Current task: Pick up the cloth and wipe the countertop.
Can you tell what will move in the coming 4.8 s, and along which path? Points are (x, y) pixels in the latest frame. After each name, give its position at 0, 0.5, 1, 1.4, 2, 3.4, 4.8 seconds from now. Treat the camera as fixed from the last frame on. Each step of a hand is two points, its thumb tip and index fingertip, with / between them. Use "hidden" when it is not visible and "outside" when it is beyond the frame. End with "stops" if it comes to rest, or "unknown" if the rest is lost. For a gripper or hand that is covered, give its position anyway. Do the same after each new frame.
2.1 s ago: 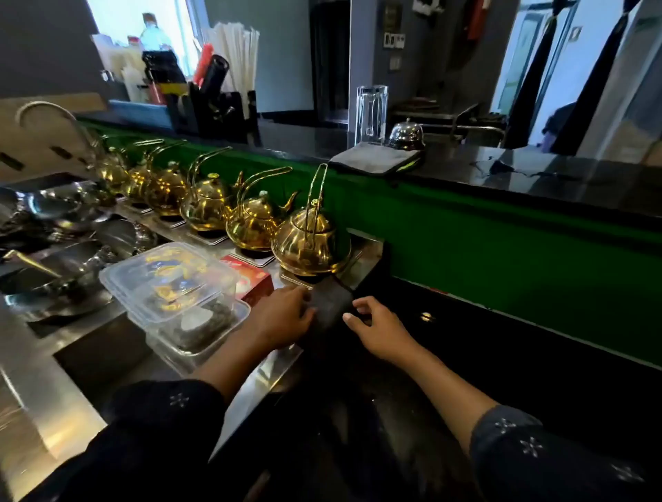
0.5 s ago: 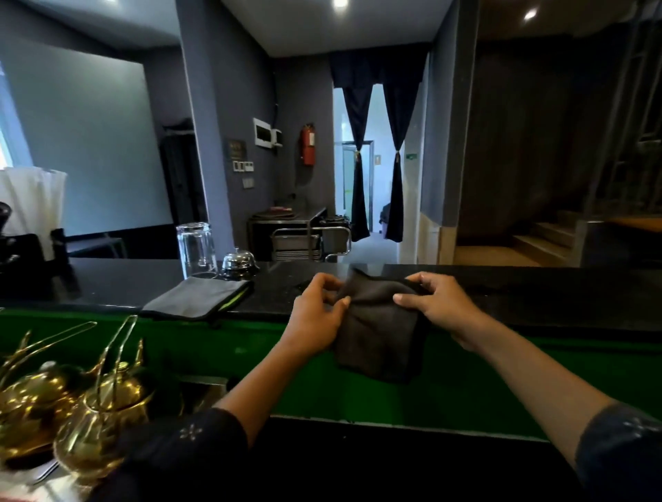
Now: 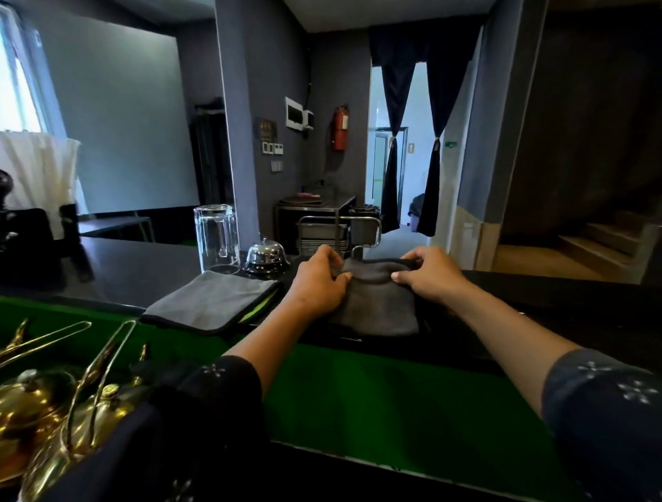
dark gray wiping cloth: (376, 300) (351, 303) (393, 288) (369, 313) (443, 296) (365, 274) (442, 311)
left hand: (348, 271)/(341, 265) (311, 293)/(310, 284) (312, 292)/(310, 279) (314, 292)/(310, 279) (313, 291)/(310, 279) (272, 280)/(271, 271) (275, 276)/(268, 259)
right hand: (391, 275)/(400, 259) (323, 286)/(339, 270) (362, 275)/(377, 262) (339, 308)/(341, 286) (412, 284)/(425, 270) (341, 266)/(358, 256) (409, 301)/(421, 284)

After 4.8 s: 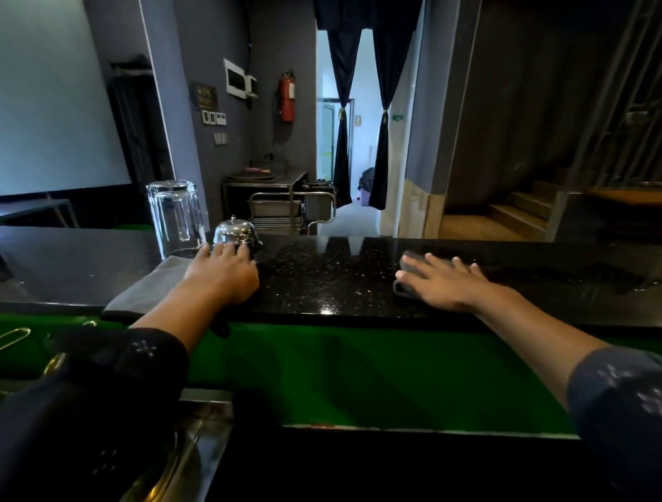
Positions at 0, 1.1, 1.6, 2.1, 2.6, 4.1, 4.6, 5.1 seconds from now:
dark gray wiping cloth: (426, 279) (418, 262) (457, 273) (440, 273) (396, 265) (397, 257) (475, 301) (512, 331)
left hand: (254, 257)/(243, 239) (379, 268)/(367, 253) (389, 268)/(367, 254) (387, 269)/(367, 254) (296, 268)/(283, 252) (291, 266)/(283, 251) (344, 259)/(321, 246) (497, 288)/(466, 272)
right hand: (396, 272)/(402, 255) (393, 256)/(396, 243) (427, 266)/(432, 252) (409, 265)/(417, 251) (366, 258)/(380, 243) (371, 250)/(379, 239) (442, 294)/(440, 272) (537, 286)/(531, 263)

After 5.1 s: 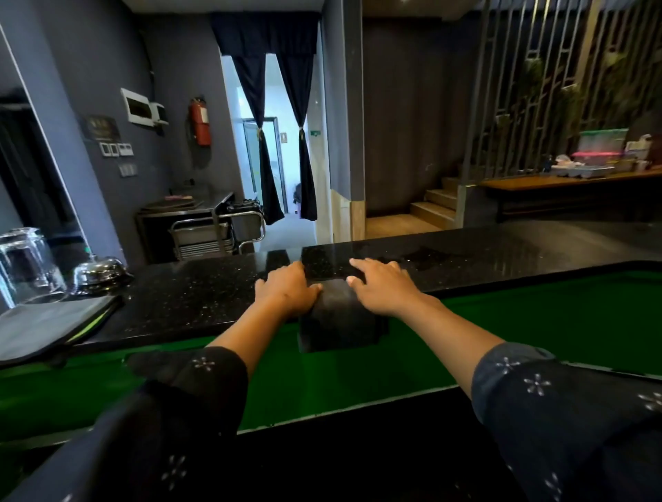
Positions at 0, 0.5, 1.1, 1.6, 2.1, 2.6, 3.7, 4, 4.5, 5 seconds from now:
dark gray wiping cloth: (339, 315) (374, 310) (389, 270) (373, 269) (322, 256) (359, 251) (376, 275) (380, 253) (330, 282) (355, 269)
left hand: (321, 282)/(304, 273) (348, 265)/(341, 247) (357, 239)/(346, 231) (333, 254)/(322, 241) (303, 269)/(295, 258) stops
right hand: (348, 276)/(352, 258) (392, 291)/(394, 285) (396, 243)/(396, 239) (358, 259)/(356, 241) (299, 255)/(306, 243) (340, 243)/(346, 235) (354, 271)/(355, 258) (361, 250)/(364, 241) (303, 281)/(302, 264) (330, 267)/(334, 253)

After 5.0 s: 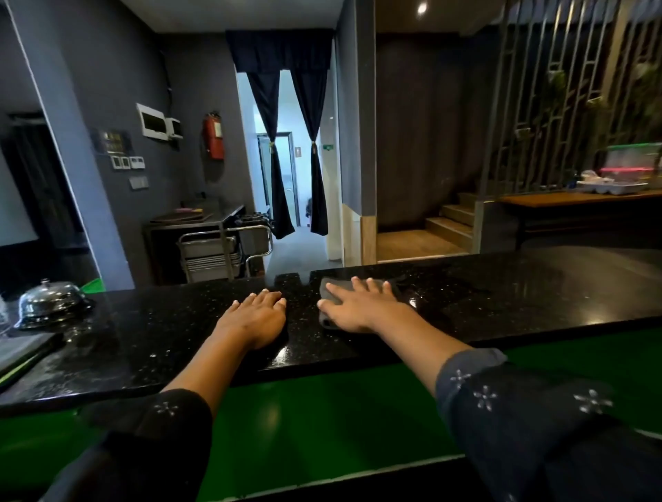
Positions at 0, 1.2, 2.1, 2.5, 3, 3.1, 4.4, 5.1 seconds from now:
dark gray wiping cloth: (350, 304) (414, 285) (389, 298) (418, 280) (422, 293) (410, 294) (487, 272) (474, 266)
left hand: (283, 299)/(279, 289) (355, 302)/(339, 287) (354, 301)/(340, 286) (355, 301)/(340, 287) (351, 300)/(337, 286) (349, 301)/(336, 286) (454, 294)/(426, 278) (461, 294)/(429, 278)
right hand: (318, 302)/(327, 283) (386, 280)/(397, 264) (371, 289)/(362, 280) (395, 273)/(395, 264) (400, 286)/(399, 273) (382, 289)/(389, 273) (467, 266)/(470, 255) (455, 258)/(458, 253)

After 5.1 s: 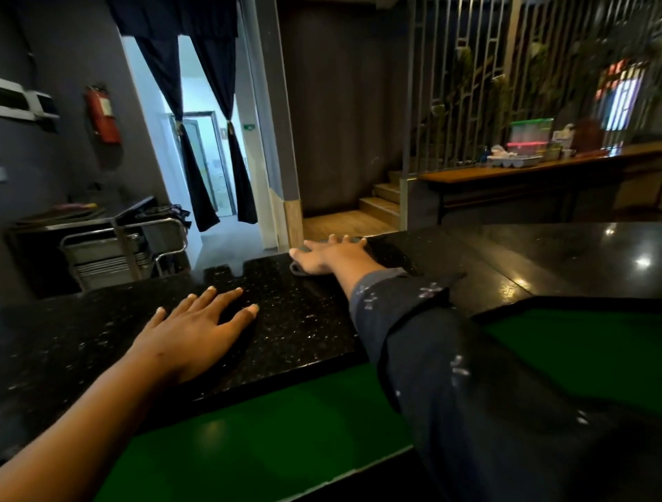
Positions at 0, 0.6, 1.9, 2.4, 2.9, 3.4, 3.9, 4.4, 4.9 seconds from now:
dark gray wiping cloth: (321, 260) (352, 268) (380, 287) (379, 247) (386, 294) (235, 356) (24, 394) (138, 330) (38, 361)
left hand: (252, 309)/(243, 284) (256, 303)/(243, 282) (336, 289)/(321, 271) (337, 290)/(325, 271) (272, 299)/(252, 277) (2, 380)/outside outside outside outside
right hand: (291, 253)/(309, 244) (321, 267)/(332, 252) (347, 281)/(355, 262) (355, 244)/(365, 233) (354, 289)/(357, 270) (177, 357)/(194, 317) outside (68, 333)/(125, 296) outside/(23, 330)

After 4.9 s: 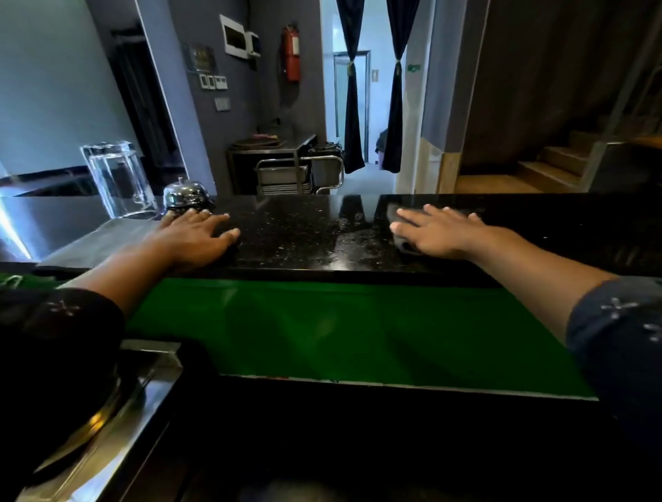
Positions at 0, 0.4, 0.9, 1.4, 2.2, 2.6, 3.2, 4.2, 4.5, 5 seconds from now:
dark gray wiping cloth: (424, 232) (320, 232) (265, 221) (394, 205) (247, 218) (334, 201) (231, 246) (313, 238) (285, 212) (378, 210)
left hand: (239, 229)/(227, 215) (235, 231)/(226, 217) (227, 230)/(225, 215) (228, 230)/(226, 216) (192, 225)/(189, 213) (189, 221)/(189, 209) (188, 224)/(187, 215) (240, 213)/(231, 193) (251, 226)/(245, 212) (251, 224)/(246, 211)
right hand: (390, 225)/(399, 210) (283, 226)/(305, 208) (234, 219)/(248, 206) (353, 199)/(380, 195) (220, 213)/(236, 201) (298, 199)/(316, 198) (196, 232)/(215, 221) (287, 227)/(293, 215) (256, 207)/(271, 194) (353, 200)/(367, 193)

